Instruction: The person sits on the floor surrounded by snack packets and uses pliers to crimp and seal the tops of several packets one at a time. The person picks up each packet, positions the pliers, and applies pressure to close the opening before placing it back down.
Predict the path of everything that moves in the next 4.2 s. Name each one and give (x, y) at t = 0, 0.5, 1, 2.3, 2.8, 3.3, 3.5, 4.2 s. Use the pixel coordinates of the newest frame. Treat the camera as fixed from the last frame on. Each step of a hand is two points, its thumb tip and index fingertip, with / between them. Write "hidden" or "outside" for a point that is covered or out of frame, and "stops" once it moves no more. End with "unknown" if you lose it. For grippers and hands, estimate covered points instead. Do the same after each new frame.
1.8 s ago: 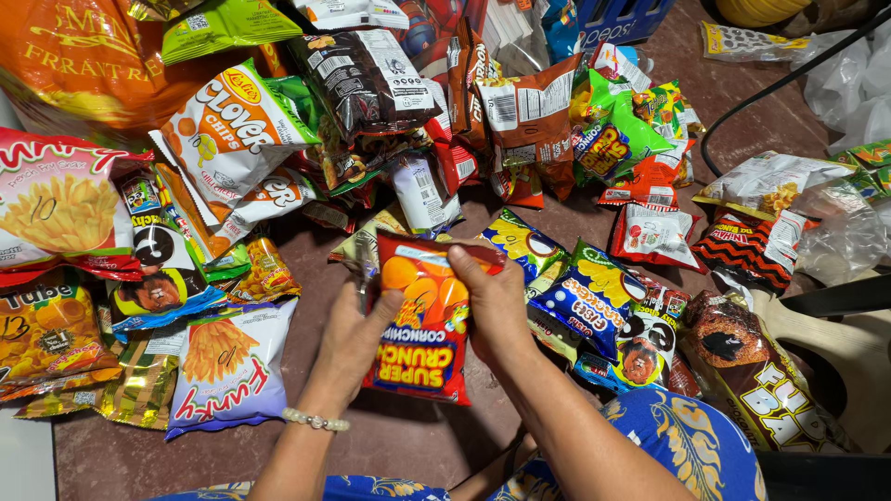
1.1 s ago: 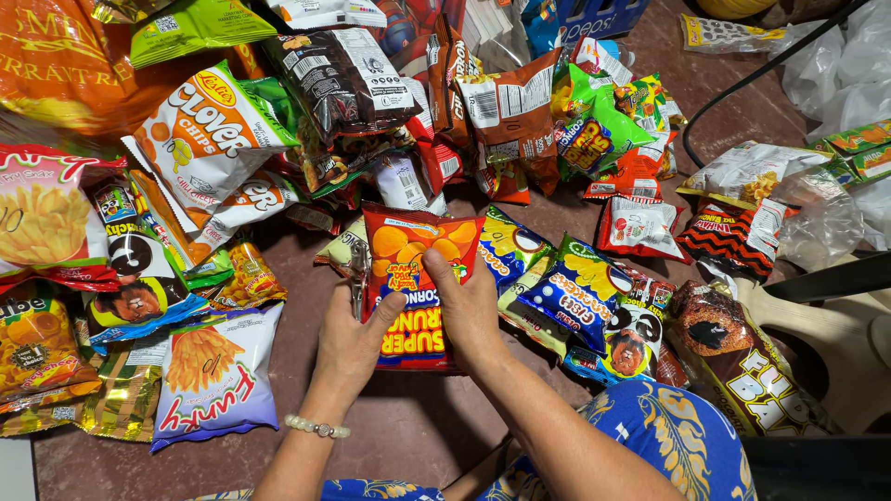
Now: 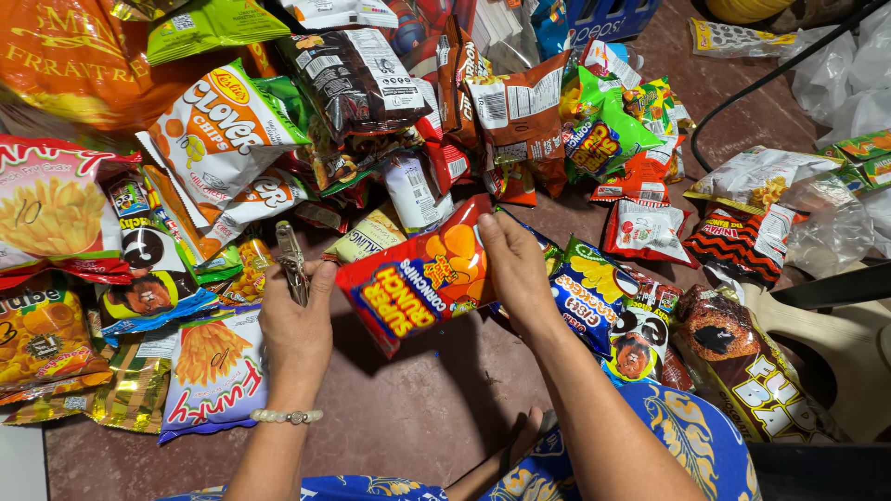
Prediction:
red Super Crunch corn chips packet: (418, 281) (403, 271) (409, 276) (408, 291) (362, 293) (411, 272) (416, 282) (427, 292)
metal punch pliers: (291, 260) (277, 265) (274, 260) (273, 256) (267, 257) (329, 262) (337, 263) (357, 274)
left hand: (329, 264)/(313, 270) (327, 270)/(306, 264) (324, 271)/(309, 263) (317, 265)/(324, 257) (297, 257)/(313, 244) (388, 293)/(364, 283) (399, 294)/(372, 268) (406, 319)/(384, 290)
right hand: (485, 218)/(469, 239) (487, 225)/(456, 229) (501, 219)/(470, 231) (489, 227)/(467, 235) (399, 321)/(382, 247) (431, 254)/(426, 236) (435, 245)/(438, 233) (485, 224)/(462, 227)

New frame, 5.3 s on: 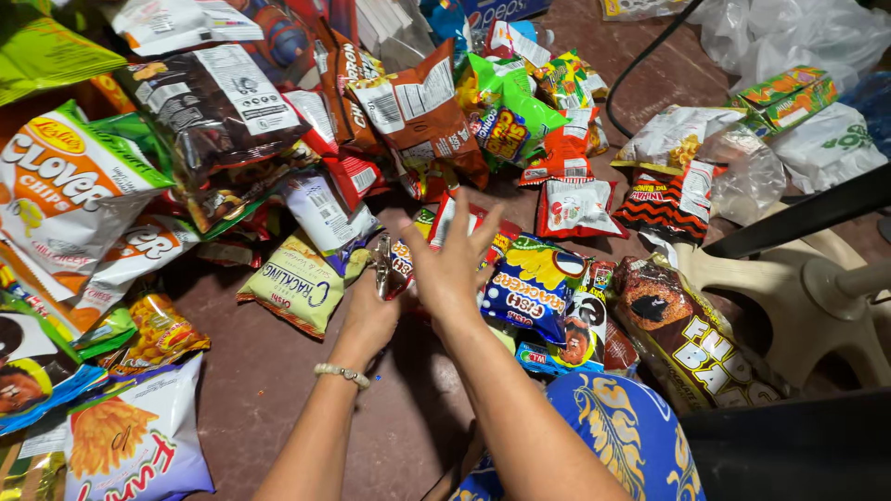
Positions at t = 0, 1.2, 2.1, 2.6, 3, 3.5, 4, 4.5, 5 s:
purple and white Funky snack packet: (134, 438) (134, 438) (144, 427) (281, 309) (280, 277) (269, 266) (285, 263) (279, 256) (316, 223)
metal punch pliers: (383, 264) (297, 290) (205, 315) (170, 265) (137, 288) (124, 289) (140, 284) (159, 277) (235, 311)
left hand: (412, 291)/(409, 277) (342, 317)/(289, 308) (201, 357)/(184, 337) (238, 292)/(181, 294) (223, 288)/(201, 290) (212, 278)/(180, 283) (206, 272)/(208, 283) (251, 287)/(215, 282) (236, 299)/(266, 298)
right hand: (404, 225)/(466, 194) (344, 277)/(376, 238) (263, 395)/(275, 328) (300, 312)/(311, 286) (345, 262)/(326, 265) (314, 316)/(309, 317) (301, 314)/(293, 295) (318, 301)/(314, 299) (343, 272)/(339, 264)

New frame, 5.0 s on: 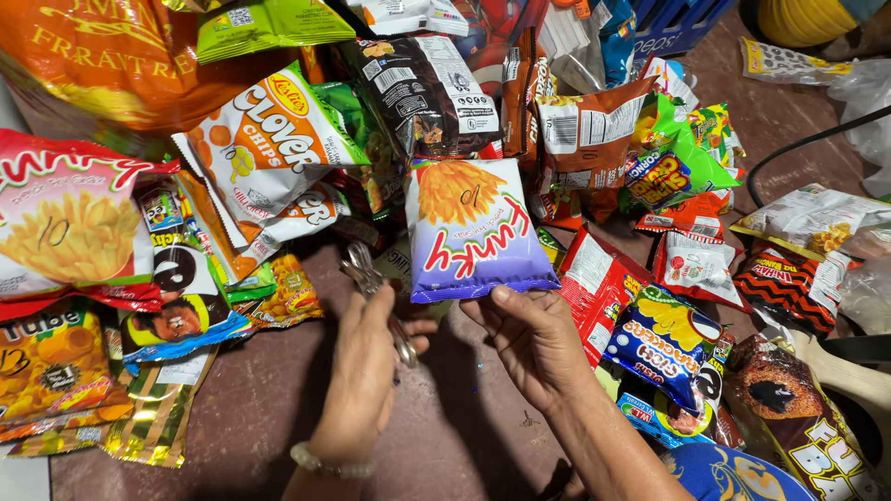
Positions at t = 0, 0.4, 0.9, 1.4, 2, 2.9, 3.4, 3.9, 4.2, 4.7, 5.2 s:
purple and white Funky snack packet: (473, 230) (514, 221) (554, 223) (539, 226) (547, 224) (535, 222) (533, 218) (533, 220) (535, 217) (552, 208) (533, 222)
metal punch pliers: (377, 296) (467, 321) (499, 333) (482, 321) (494, 308) (493, 309) (497, 310) (496, 314) (496, 313) (500, 313) (482, 306)
left hand: (384, 286)/(404, 290) (478, 337)/(491, 354) (502, 359)/(517, 348) (494, 338)/(507, 341) (511, 325)/(513, 343) (511, 320)/(504, 323) (512, 324)/(504, 331) (509, 327)/(504, 329) (508, 327)/(503, 331) (513, 326)/(510, 322) (506, 325)/(501, 334)
right hand: (498, 286)/(490, 276) (552, 277)/(543, 249) (565, 284)/(571, 248) (533, 298)/(540, 266) (543, 285)/(545, 255) (527, 288)/(529, 263) (532, 288)/(528, 266) (532, 288)/(521, 267) (533, 288)/(510, 280) (539, 286)/(520, 265) (474, 347)/(469, 322)

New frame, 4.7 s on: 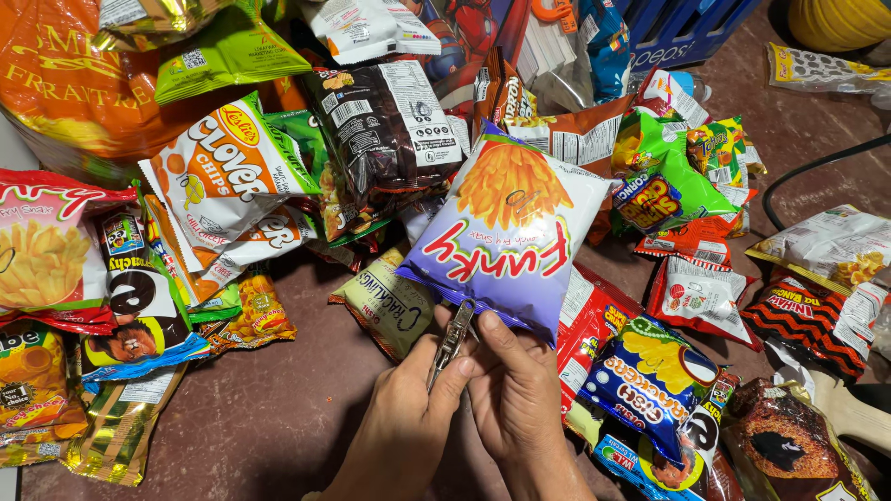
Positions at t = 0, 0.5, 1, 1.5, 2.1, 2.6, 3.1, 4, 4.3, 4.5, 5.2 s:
purple and white Funky snack packet: (507, 231) (493, 244) (488, 271) (457, 271) (469, 264) (504, 262) (503, 263) stops
metal punch pliers: (451, 341) (444, 330) (444, 342) (429, 328) (450, 324) (448, 324) (443, 323) (459, 351) (461, 357) (460, 357) (464, 351)
left hand: (460, 356)/(464, 349) (458, 353)/(458, 362) (462, 360)/(449, 368) (455, 350)/(442, 357) (449, 350)/(459, 338) (450, 347)/(463, 378) (446, 350)/(465, 381) (467, 368)/(442, 380) (474, 374)/(442, 388) (473, 371)/(448, 377) (450, 357)/(472, 389)
right hand: (491, 314)/(478, 290) (437, 372)/(437, 345) (436, 376)/(433, 359) (399, 404)/(418, 343) (507, 303)/(491, 297) (489, 315)/(495, 300) (483, 322)/(487, 306) (519, 321)/(527, 324) (519, 321)/(524, 327) (520, 321)/(523, 323) (519, 317)/(526, 316)

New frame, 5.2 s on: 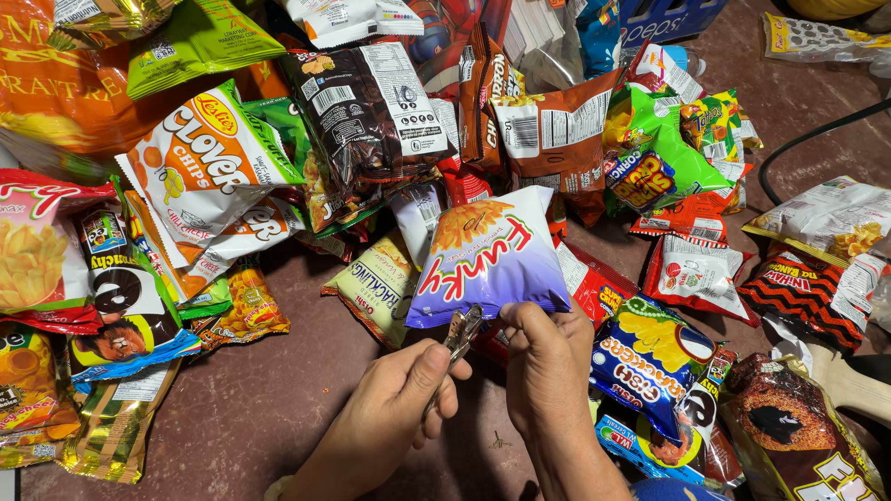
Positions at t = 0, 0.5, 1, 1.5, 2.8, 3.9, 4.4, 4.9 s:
purple and white Funky snack packet: (487, 259) (493, 256) (494, 256) (493, 257) (492, 257) (482, 269) (473, 275) (467, 277)
metal punch pliers: (454, 344) (439, 364) (432, 369) (431, 373) (431, 375) (434, 365) (445, 334) (448, 330)
left hand: (439, 350)/(463, 382) (395, 332)/(462, 384) (363, 316)/(461, 383) (353, 309)/(467, 383) (369, 307)/(452, 405) (408, 332)/(449, 389) (422, 330)/(441, 376) (427, 338)/(428, 373)
right hand: (509, 307)/(515, 306) (508, 307)/(513, 300) (505, 307)/(507, 284) (506, 311)/(507, 280) (504, 312)/(502, 277) (499, 307)/(495, 293) (482, 320)/(489, 296) (470, 329)/(474, 303)

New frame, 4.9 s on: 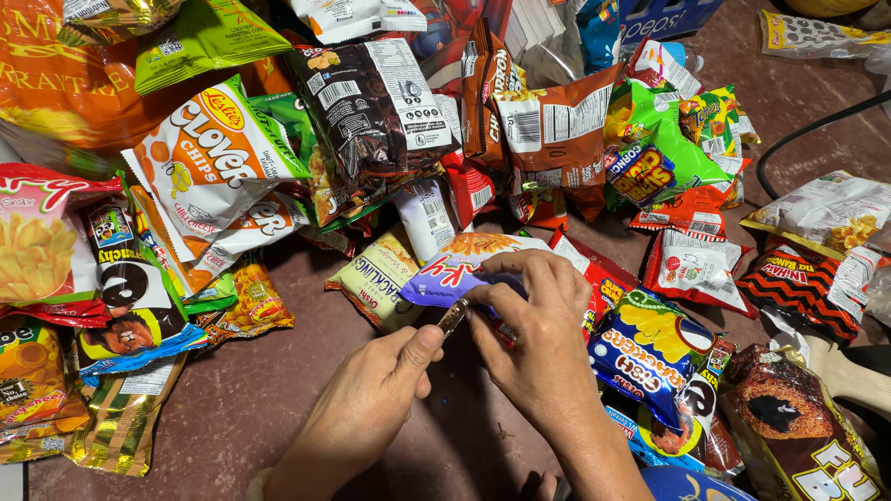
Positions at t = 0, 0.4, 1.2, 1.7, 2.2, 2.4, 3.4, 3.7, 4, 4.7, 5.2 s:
purple and white Funky snack packet: (466, 269) (474, 264) (484, 263) (503, 255) (507, 247) (506, 248) (498, 249) (500, 249) (495, 246) (487, 250) (483, 251)
metal punch pliers: (448, 321) (442, 311) (455, 328) (446, 345) (441, 345) (442, 344) (449, 347) (451, 352) (452, 345) (451, 336) (441, 342)
left hand: (428, 329)/(428, 364) (422, 324)/(431, 357) (456, 349)/(453, 349) (441, 357)/(469, 355) (430, 339)/(461, 356) (430, 336)/(451, 375) (427, 338)/(453, 390) (419, 342)/(461, 385) (430, 344)/(457, 395) (447, 353)/(460, 396) (459, 361)/(440, 392)
right hand: (471, 319)/(473, 294) (523, 283)/(558, 276) (510, 295)/(493, 297) (491, 303)/(494, 285) (482, 303)/(484, 280) (481, 304)/(483, 281) (482, 312)/(481, 290) (482, 309)/(481, 290) (482, 314)/(480, 292) (475, 315)/(474, 296) (476, 314)/(474, 297)

